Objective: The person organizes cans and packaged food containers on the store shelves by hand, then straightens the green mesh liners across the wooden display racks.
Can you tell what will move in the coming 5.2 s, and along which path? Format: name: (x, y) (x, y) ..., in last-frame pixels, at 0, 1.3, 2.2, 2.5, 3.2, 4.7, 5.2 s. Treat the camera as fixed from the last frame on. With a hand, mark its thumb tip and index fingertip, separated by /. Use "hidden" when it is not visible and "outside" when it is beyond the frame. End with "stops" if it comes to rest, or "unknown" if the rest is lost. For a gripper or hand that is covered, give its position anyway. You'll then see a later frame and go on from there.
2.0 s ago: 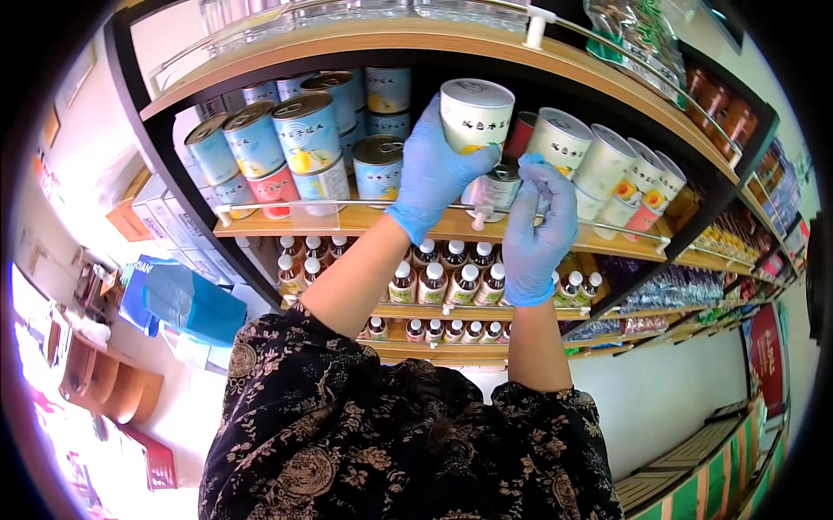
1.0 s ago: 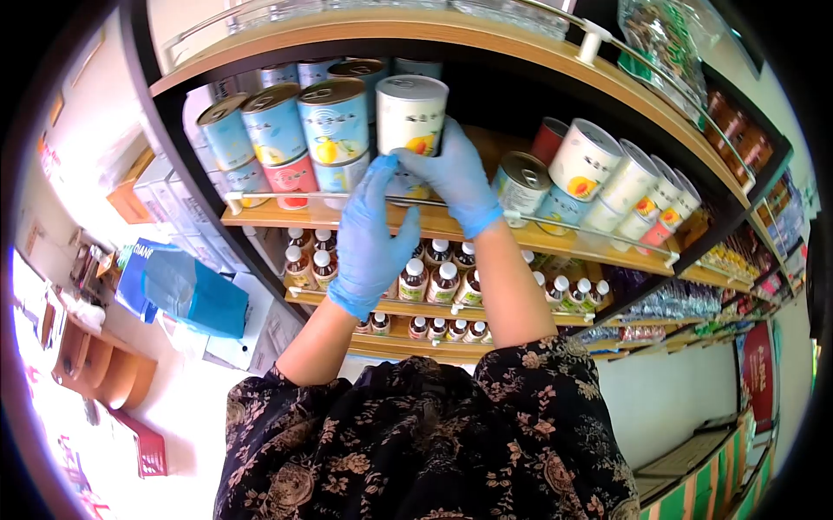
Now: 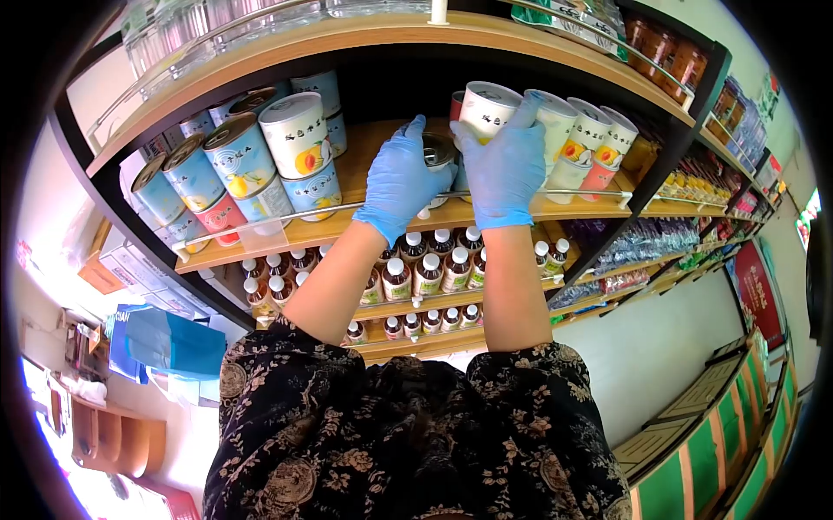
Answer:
white and pale blue can: (436, 166) (372, 185) stops
white peach can: (488, 114) (384, 124) (357, 126) stops
blue fruit can: (483, 170) (483, 170) (483, 170) (489, 165) (433, 176) stops
white peach can: (553, 126) (553, 126) (553, 126) (546, 125) (458, 117) (423, 118) (423, 118)
left hand: (448, 167)/(418, 115) (341, 232)/(337, 197) (473, 182)/(465, 123) (506, 170)/(461, 114) (432, 207)/(405, 167) (540, 174)/(497, 118) (512, 183)/(493, 131)
right hand: (457, 127)/(532, 101) (361, 170)/(403, 124) (543, 144)/(578, 128) (539, 139)/(566, 109) (462, 132)/(485, 95) (575, 137)/(607, 122) (568, 131)/(601, 122)

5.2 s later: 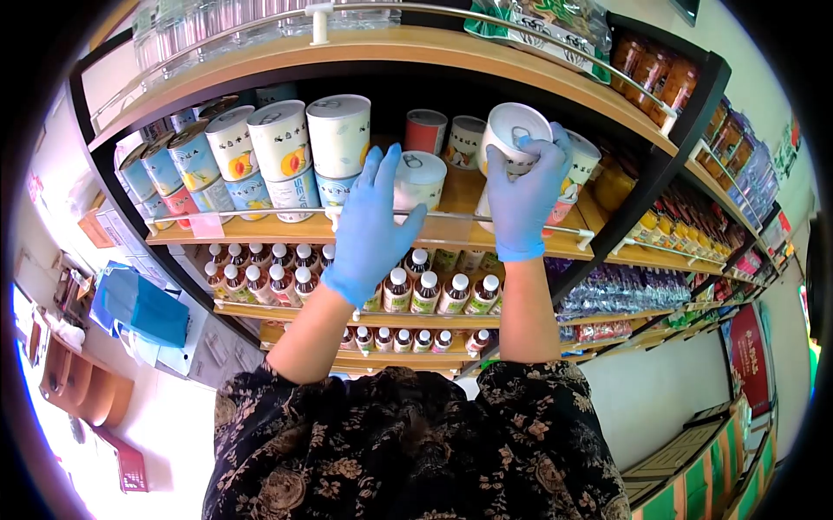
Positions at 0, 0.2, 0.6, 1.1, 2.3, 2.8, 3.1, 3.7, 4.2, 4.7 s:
white mixed fruit can: (515, 139) (437, 134) (421, 135) (404, 136) stops
white fruit can: (485, 208) (485, 208) (485, 208) (485, 208) (485, 208) (470, 208) (454, 202) stops
white mixed fruit can: (579, 161) (579, 161) (579, 161) (579, 161) (513, 146) (489, 149) (469, 144) stops
pink can: (561, 208) (561, 208) (561, 208) (561, 208) (561, 208) (561, 208) (561, 208) (535, 202) (505, 200) (505, 200)
left hand: (414, 204)/(393, 147) (385, 205)/(367, 157) (362, 213)/(351, 171) (432, 213)/(442, 174) (459, 214)/(474, 180) (442, 217)/(460, 188) (459, 220)/(480, 193) (446, 228)/(463, 205) (424, 255)/(439, 227) (343, 377)/(352, 356)
right hand: (490, 148)/(527, 138) (434, 136)/(472, 115) (403, 168)/(447, 120) (442, 174)/(479, 143) (499, 156)/(517, 130) (468, 187)/(497, 151) (450, 180)/(480, 151) (526, 205)/(560, 170) (519, 207)/(555, 172) (446, 384)/(443, 376)

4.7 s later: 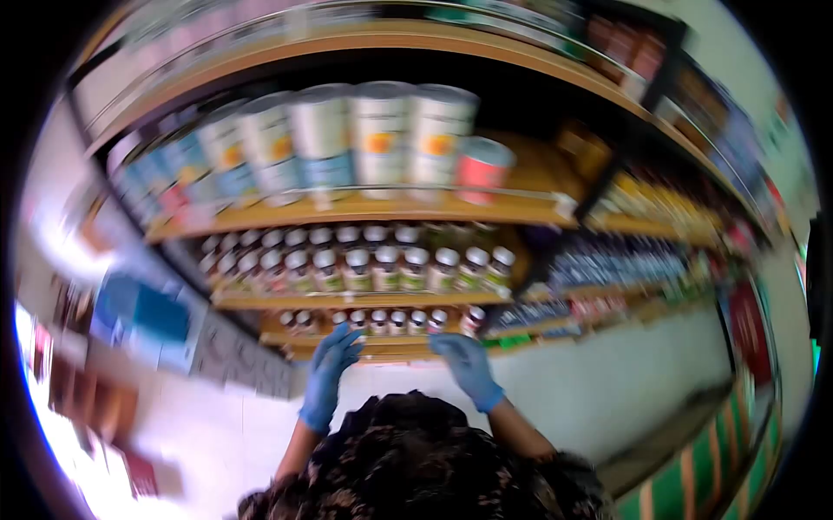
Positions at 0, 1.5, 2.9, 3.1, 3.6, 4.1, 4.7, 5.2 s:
left hand: (339, 346)/(347, 326) (662, 417)/(657, 416) (731, 317)/(728, 316) (738, 298)/(735, 292) (733, 220)/(730, 220) (725, 201)/(720, 205) (736, 219)/(727, 215) (736, 217)/(727, 215)
right hand: (439, 349)/(435, 341) (668, 430)/(661, 424) (737, 329)/(734, 327) (738, 311)/(734, 310) (751, 253)/(747, 247) (733, 211)/(727, 206) (739, 226)/(731, 218) (726, 214)/(731, 205)

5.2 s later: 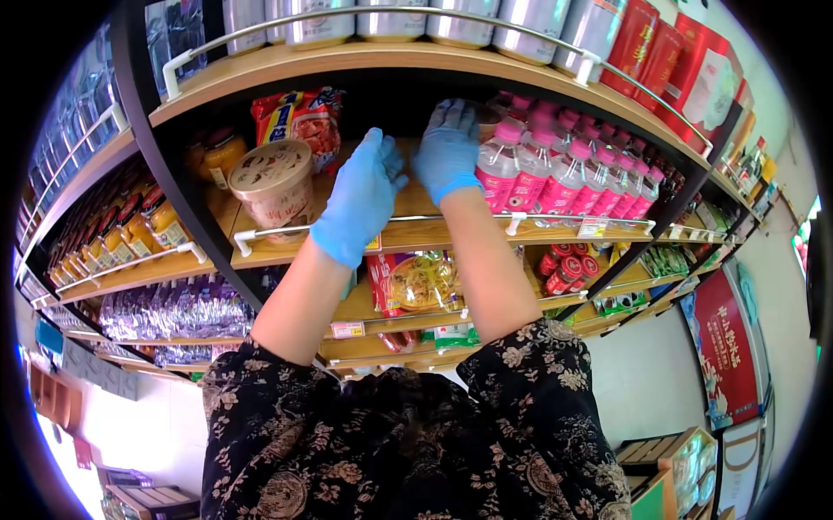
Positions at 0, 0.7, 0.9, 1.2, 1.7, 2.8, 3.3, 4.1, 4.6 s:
beige noodle tub: (479, 126) (420, 159) (413, 155) (407, 148) (388, 143) (362, 177) stops
left hand: (376, 131)/(391, 141) (382, 136)/(404, 149) (382, 134)/(401, 141) (371, 130)/(391, 132) (349, 132)/(369, 133) (351, 194)/(335, 155) (380, 319)/(389, 301) (483, 419)/(498, 405) (521, 450)/(536, 433)
right hand: (424, 140)/(450, 100) (416, 174)/(431, 122) (414, 166)/(420, 130) (405, 152)/(433, 126) (396, 149)/(420, 113) (398, 159)/(397, 143) (424, 309)/(421, 291) (554, 411)/(547, 407) (575, 436)/(567, 431)

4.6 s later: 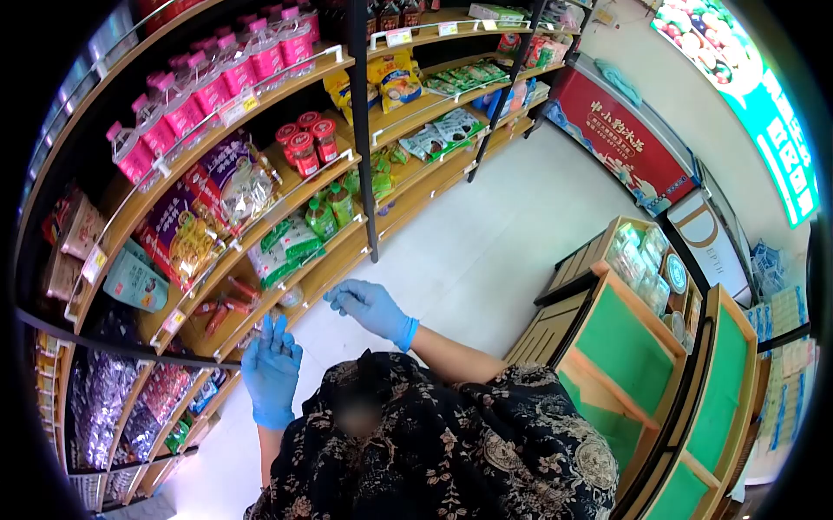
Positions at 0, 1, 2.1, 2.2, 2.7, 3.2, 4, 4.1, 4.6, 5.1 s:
left hand: (253, 342)/(267, 318) (233, 510)/(228, 489) outside outside outside outside outside outside (275, 473)/(290, 488) (301, 372)/(320, 383)

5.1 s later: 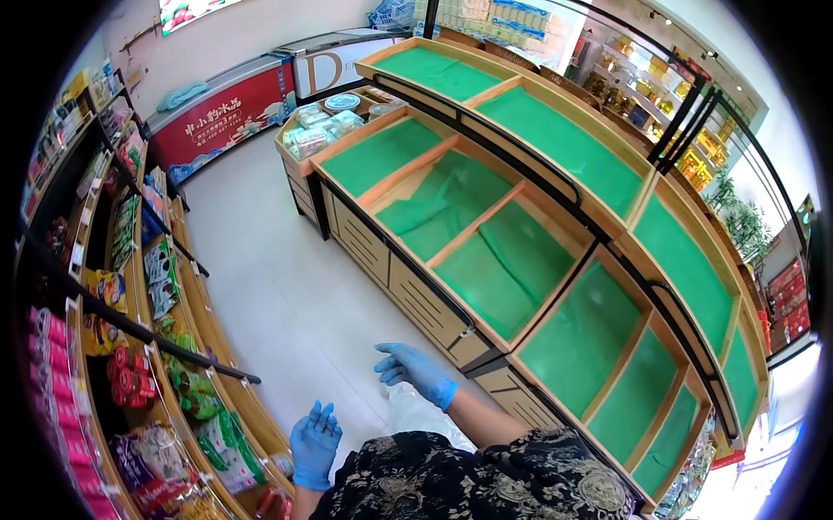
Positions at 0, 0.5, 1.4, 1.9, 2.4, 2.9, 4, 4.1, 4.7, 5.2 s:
green mesh liner: (442, 204) (442, 204) (440, 194) (430, 194) (430, 198) (430, 198) (470, 192) stops
left hand: (304, 415)/(317, 401) (305, 251)/(317, 249) (395, 212)/(399, 209) (377, 214)/(379, 214) (386, 219)/(396, 219) (414, 194)/(426, 183) (504, 255)/(513, 246) (512, 264)/(520, 254) (519, 267)/(532, 253) (489, 276)/(498, 276)
right hand: (392, 347)/(377, 350) (368, 204)/(359, 212) (408, 174)/(424, 186) (409, 170)/(418, 178) (417, 231)/(429, 230) (445, 204)/(463, 199) (476, 280)/(496, 281) (478, 286)/(498, 286) (477, 300)/(500, 293) (499, 292)/(512, 303)

